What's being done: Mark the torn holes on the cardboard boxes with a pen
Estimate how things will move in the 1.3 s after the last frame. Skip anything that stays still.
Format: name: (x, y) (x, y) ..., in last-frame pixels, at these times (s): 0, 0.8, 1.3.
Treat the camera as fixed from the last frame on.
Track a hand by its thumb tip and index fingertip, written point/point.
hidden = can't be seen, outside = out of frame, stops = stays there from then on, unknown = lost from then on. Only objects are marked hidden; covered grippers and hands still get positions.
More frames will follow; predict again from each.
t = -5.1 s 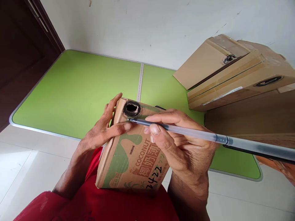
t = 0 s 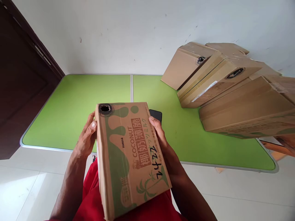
coconut-print cardboard box marked 2422: (131, 157) (78, 158) (50, 122)
right hand: (146, 130)/(139, 116) (92, 151)/(88, 119) (69, 106)/(74, 104)

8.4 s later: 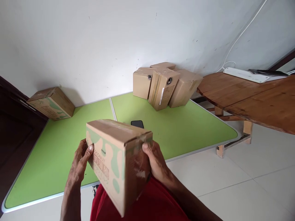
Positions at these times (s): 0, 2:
green-patterned cardboard box with text panel: (119, 161) (117, 136)
right hand: (139, 145)/(128, 139) (149, 143)/(132, 138)

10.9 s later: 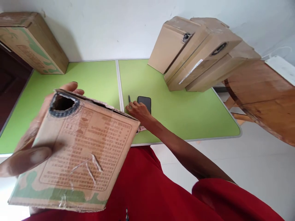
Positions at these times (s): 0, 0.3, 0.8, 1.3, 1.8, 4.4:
green-patterned cardboard box with text panel: hidden (92, 157) (92, 189) (99, 183) (100, 184) (91, 187)
black and translucent pen: (130, 101) (131, 104) (148, 123) (145, 121) (169, 123) hidden
right hand: (132, 109)/(128, 111) (136, 108)/(132, 112) (110, 132)/(115, 107) (109, 132)/(114, 118) (137, 109)/(119, 103) (134, 149)/(123, 152)

